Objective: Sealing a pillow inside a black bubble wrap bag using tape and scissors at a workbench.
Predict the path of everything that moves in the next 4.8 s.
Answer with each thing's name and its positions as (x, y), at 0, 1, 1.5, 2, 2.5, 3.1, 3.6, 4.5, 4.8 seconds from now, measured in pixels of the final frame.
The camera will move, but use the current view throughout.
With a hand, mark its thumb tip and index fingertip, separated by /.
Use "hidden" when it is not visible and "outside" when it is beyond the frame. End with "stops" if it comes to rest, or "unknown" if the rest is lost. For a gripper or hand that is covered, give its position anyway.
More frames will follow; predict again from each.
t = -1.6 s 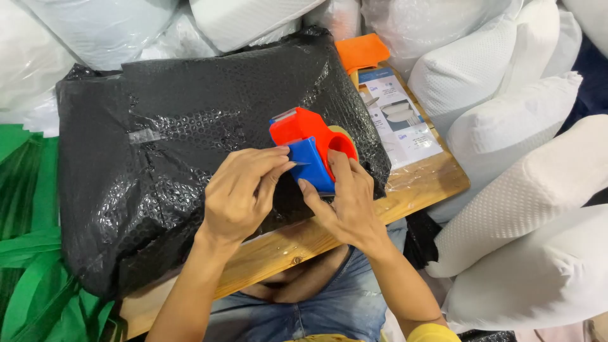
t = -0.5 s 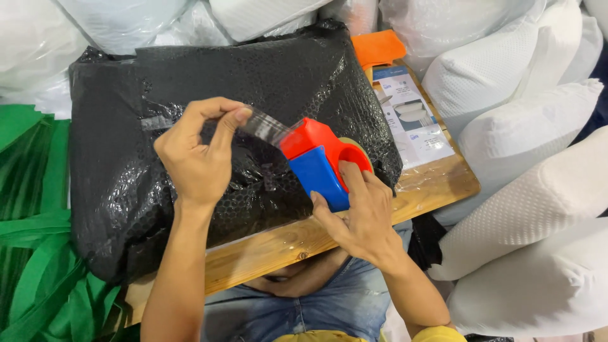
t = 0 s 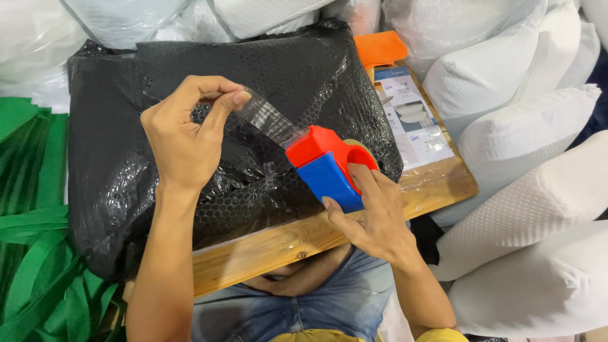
red and blue tape dispenser: (332, 167) (348, 181) (352, 179) (351, 186) (354, 195) (352, 208) (354, 235) (363, 201) (369, 191)
left hand: (245, 85)/(240, 90) (242, 150)/(238, 153) (239, 162)/(238, 170) (229, 156)/(226, 162) (236, 135)/(238, 142) (231, 127)/(228, 133) (202, 92)/(203, 108) (159, 199)/(165, 190) (165, 264)/(180, 255)
right hand: (327, 197)/(342, 175) (350, 217)/(369, 198) (334, 210)/(366, 190) (341, 211)/(374, 199) (345, 223)/(372, 205) (353, 224)/(370, 217) (363, 250)/(383, 245) (372, 210)/(379, 202) (365, 212)/(384, 189)

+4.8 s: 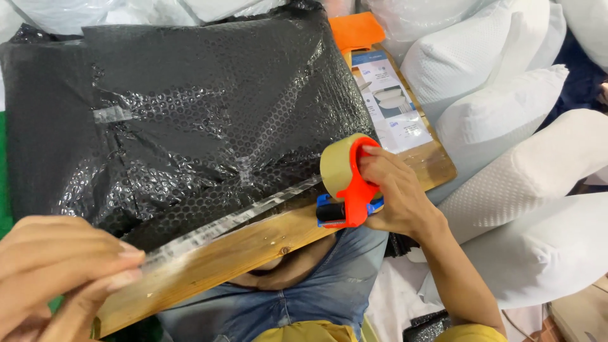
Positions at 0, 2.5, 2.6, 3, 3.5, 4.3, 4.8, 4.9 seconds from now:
red and blue tape dispenser: (349, 181) (355, 175) (352, 166) (352, 155) (360, 159) (370, 186) (370, 161) (370, 159)
right hand: (345, 203)/(363, 178) (351, 183)/(361, 171) (348, 177)/(360, 160) (345, 165)/(364, 146) (351, 174)/(371, 157) (372, 191)/(379, 184) (359, 182)/(378, 160) (359, 183)/(380, 158)

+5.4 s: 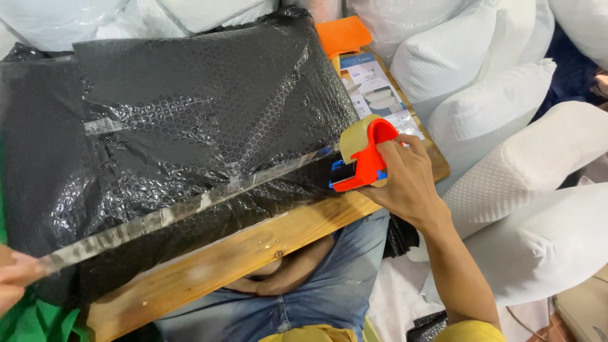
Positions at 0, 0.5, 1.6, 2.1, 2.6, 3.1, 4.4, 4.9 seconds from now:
red and blue tape dispenser: (366, 154) (367, 155) (363, 152) (365, 134) (374, 107) (386, 108) (429, 125) (441, 139)
left hand: (27, 270)/(46, 278) (41, 242)/(54, 228) (146, 324)/(137, 314) outside/(232, 315) (354, 291)/(337, 303) (375, 273)/(363, 286) (404, 264)/(396, 266) (407, 250)/(404, 248)
right hand: (352, 180)/(381, 159) (351, 193)/(383, 161) (340, 187)/(380, 152) (335, 159)/(384, 141) (347, 124)/(387, 122) (357, 139)/(389, 115) (402, 149)/(416, 152) (413, 156)/(448, 176)

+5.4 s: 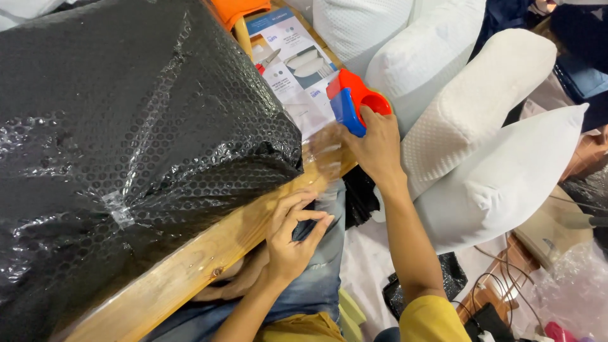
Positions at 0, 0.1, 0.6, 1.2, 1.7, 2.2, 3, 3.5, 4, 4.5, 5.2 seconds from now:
red and blue tape dispenser: (357, 102) (356, 102) (345, 105) stops
red-handled scissors: (263, 65) (263, 65) (263, 65) (263, 65) (265, 71) (267, 77) (360, 146) (329, 202) (324, 205) (318, 230) (318, 223)
left hand: (328, 215)/(325, 212) (329, 213)/(323, 210) (321, 201)/(321, 198) (314, 197)/(314, 190) (321, 203)/(318, 200) (306, 199)/(304, 196) (299, 193)/(301, 189) (301, 190)/(299, 182) (301, 193)/(303, 185) (301, 188)/(300, 181) (302, 185)/(300, 177)
right hand: (344, 125)/(370, 133) (347, 126)/(360, 129) (333, 129)/(347, 116) (345, 186)/(324, 173) (277, 71)/(271, 77) (277, 77)/(267, 73) (360, 156)/(373, 133) (344, 203)/(347, 197) (331, 205)/(336, 200) (315, 257)/(317, 235) (319, 246)/(312, 230)

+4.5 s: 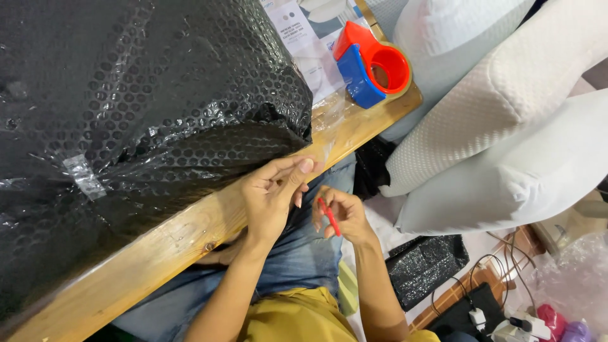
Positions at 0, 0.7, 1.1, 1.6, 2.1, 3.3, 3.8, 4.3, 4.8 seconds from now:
red-handled scissors: (326, 211) (326, 202) (324, 198) (323, 196) (322, 196) (326, 201) (324, 195) (323, 192) (323, 190)
right hand: (320, 239)/(323, 214) (324, 228)/(318, 207) (324, 223)/(316, 206) (322, 220)/(318, 211) (315, 215)/(322, 214) (324, 234)/(315, 209) (320, 223)/(317, 206) (318, 219)/(322, 207) (316, 215)/(323, 210)

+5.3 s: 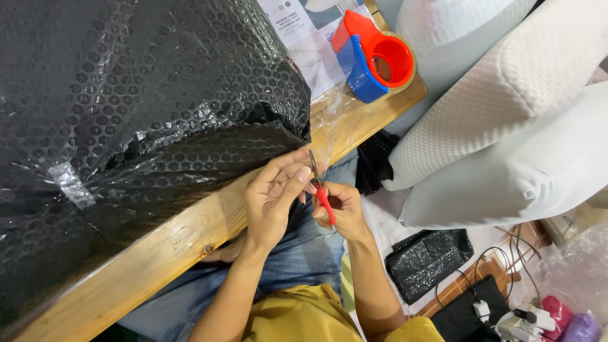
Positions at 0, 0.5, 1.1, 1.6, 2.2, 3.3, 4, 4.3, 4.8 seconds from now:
red-handled scissors: (320, 189) (319, 205) (380, 155) (334, 144) (331, 138) stops
left hand: (306, 173)/(307, 150) (298, 171)/(310, 146) (295, 177)/(307, 151) (294, 178)/(303, 153) (304, 178)/(303, 152) (313, 187)/(300, 154) (314, 172)/(304, 155) stops
right hand: (309, 213)/(322, 213) (312, 232)/(311, 210) (366, 171)/(392, 184) (337, 160)/(352, 165) (324, 185)/(326, 172) (317, 175)/(313, 173) (427, 77)/(432, 86) (437, 76)/(450, 77) (419, 86)/(416, 77)

